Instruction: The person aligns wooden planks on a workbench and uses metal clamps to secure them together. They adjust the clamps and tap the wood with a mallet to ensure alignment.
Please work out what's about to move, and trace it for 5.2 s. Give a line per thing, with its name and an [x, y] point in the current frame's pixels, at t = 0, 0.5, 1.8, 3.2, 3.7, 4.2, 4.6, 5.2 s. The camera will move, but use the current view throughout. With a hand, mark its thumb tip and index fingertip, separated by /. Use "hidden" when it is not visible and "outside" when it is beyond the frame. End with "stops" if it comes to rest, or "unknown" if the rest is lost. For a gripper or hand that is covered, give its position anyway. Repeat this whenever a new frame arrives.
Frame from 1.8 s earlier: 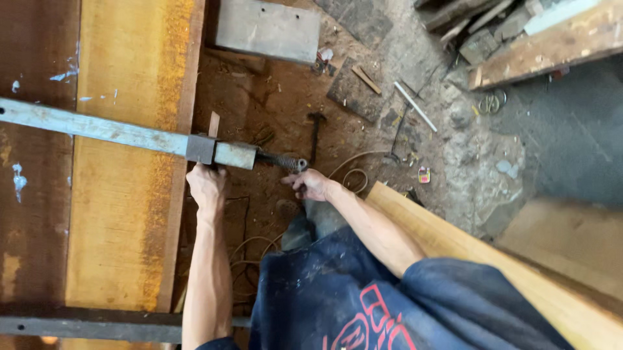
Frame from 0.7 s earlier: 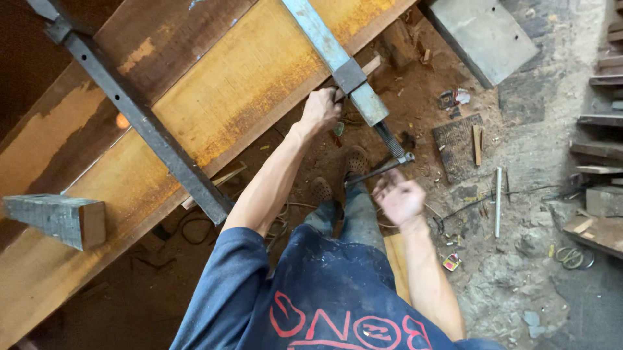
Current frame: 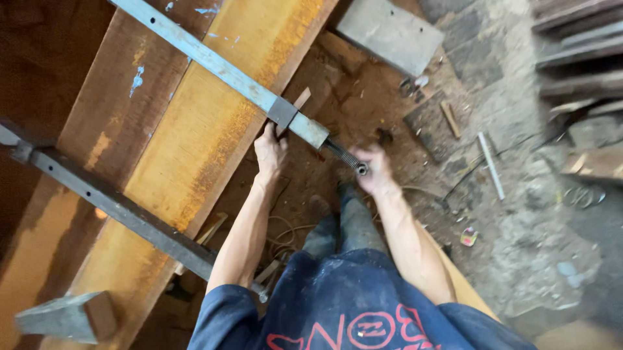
light blue bar clamp with screw handle: [224, 71] [227, 70] [254, 117] stops
cracked wood block with a hole: [294, 107] [292, 108] [281, 188] [228, 324] hidden hidden hidden hidden
left hand: [281, 134]/[277, 118] [283, 133]/[277, 128] [290, 215]/[291, 209] outside outside outside outside outside
right hand: [361, 150]/[362, 143] [333, 229]/[323, 217] [291, 207]/[290, 202] [255, 338]/[247, 327] outside outside outside outside

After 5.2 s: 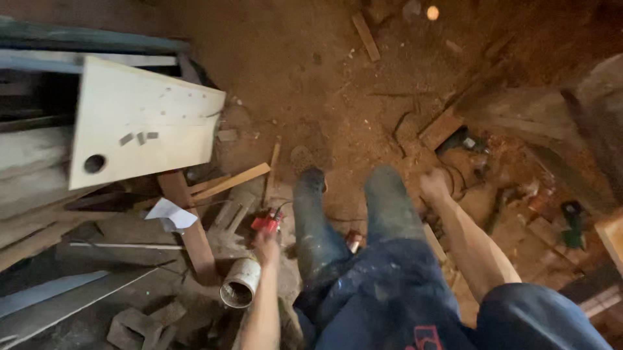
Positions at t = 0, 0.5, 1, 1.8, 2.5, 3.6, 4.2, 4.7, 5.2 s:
orange-brown wood strip: [366, 37] [366, 37] [364, 43] [450, 192] outside outside outside outside outside
left hand: [277, 225]/[278, 230] [329, 106]/[331, 105] [351, 133]/[352, 134] [451, 196]/[453, 179] outside outside outside outside outside
right hand: [420, 174]/[423, 172] [373, 72]/[377, 76] [371, 60]/[364, 63] [469, 189]/[464, 180] outside outside outside outside outside

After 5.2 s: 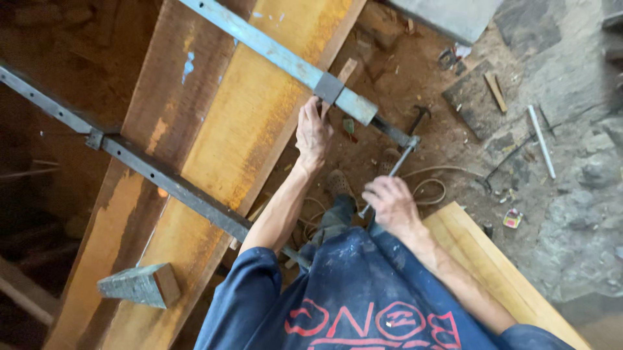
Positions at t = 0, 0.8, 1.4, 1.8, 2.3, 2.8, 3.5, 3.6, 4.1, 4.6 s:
light blue bar clamp with screw handle: [268, 49] [268, 41] [264, 40] [270, 47] [244, 44] [264, 43] [264, 48] [263, 48] [272, 41] [260, 28]
left hand: [326, 115]/[323, 99] [328, 117]/[326, 89] [324, 110]/[331, 74] stops
right hand: [379, 203]/[366, 193] [328, 116]/[329, 109] [331, 126]/[329, 116] [369, 179]/[380, 167] [447, 140]/[460, 118] [423, 138]/[411, 130] [467, 106]/[463, 102] [464, 83]/[457, 92] [386, 189]/[373, 195] [443, 97]/[443, 88]

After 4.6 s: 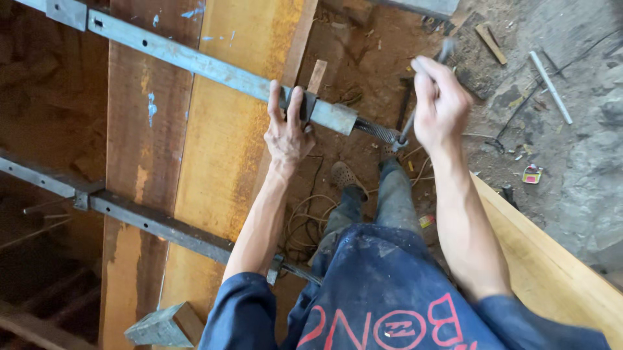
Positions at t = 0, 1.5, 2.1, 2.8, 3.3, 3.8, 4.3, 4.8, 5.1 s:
light blue bar clamp with screw handle: [200, 64] [208, 54] [218, 49] [188, 44] [171, 44] [216, 71] [247, 77] [212, 62] [208, 58]
orange-brown wood strip: [312, 89] [312, 81] [315, 78] [312, 80] [312, 78] [315, 82] [307, 112] stops
left hand: [303, 127]/[299, 88] [309, 125]/[303, 85] [310, 124]/[303, 82] [316, 127]/[303, 79] [310, 128]/[303, 83] [312, 127]/[309, 89] [330, 127]/[332, 89] [365, 127]/[362, 120] [370, 115]/[363, 113]
right hand: [425, 88]/[423, 77] [438, 52]/[433, 46] [401, 136]/[389, 145] [376, 199]/[387, 212] [450, 98]/[442, 104] [430, 70]/[426, 76] [414, 115]/[410, 103] [397, 106]/[398, 118] [387, 136]/[386, 140]

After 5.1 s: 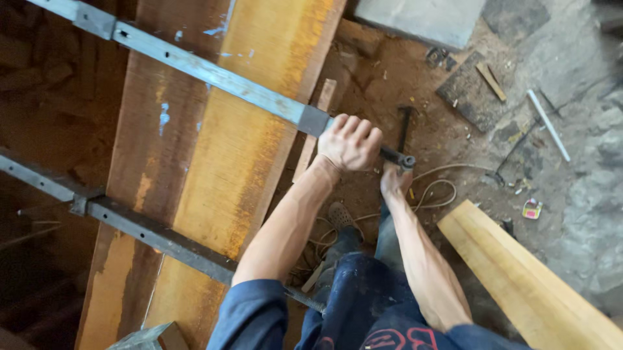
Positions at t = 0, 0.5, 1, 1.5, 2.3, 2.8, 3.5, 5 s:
light blue bar clamp with screw handle: [219, 78] [191, 77] [222, 95] [180, 69] [221, 75] [227, 128] [278, 197] [278, 197]
left hand: [377, 140]/[371, 138] [375, 143]/[370, 139] [374, 135]/[367, 137] [378, 143]/[370, 142] [378, 140]/[370, 141] [373, 159]/[369, 158] [272, 326]/[270, 320] [338, 314]/[344, 310]
right hand: [391, 163]/[389, 167] [377, 222]/[385, 224] [378, 220]/[382, 222] [465, 106]/[453, 120] [476, 51]/[473, 58] [434, 107]/[428, 119] [354, 183]/[355, 189] [304, 272]/[308, 268]

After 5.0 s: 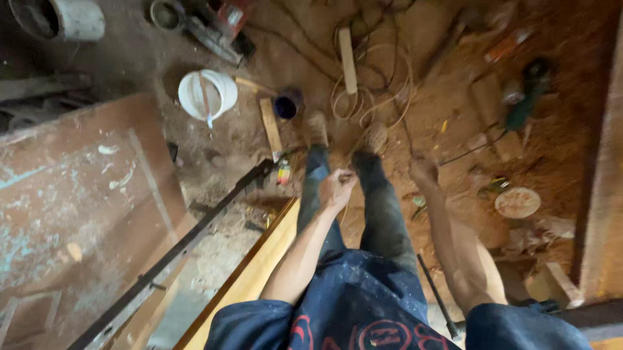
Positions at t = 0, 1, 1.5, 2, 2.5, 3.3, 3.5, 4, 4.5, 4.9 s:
hatchet with wooden handle: [450, 41] [450, 41] [450, 41] [434, 40] [390, 190] outside outside outside outside outside
left hand: [355, 176]/[348, 173] [323, 114]/[323, 130] [366, 95]/[366, 91] [363, 105]/[363, 103] [351, 143]/[350, 135] [407, 337]/[413, 326] outside outside outside outside
right hand: [411, 153]/[408, 157] [389, 106]/[392, 104] [417, 67]/[425, 62] [416, 78]/[428, 70] [357, 204]/[374, 181] outside outside outside outside outside

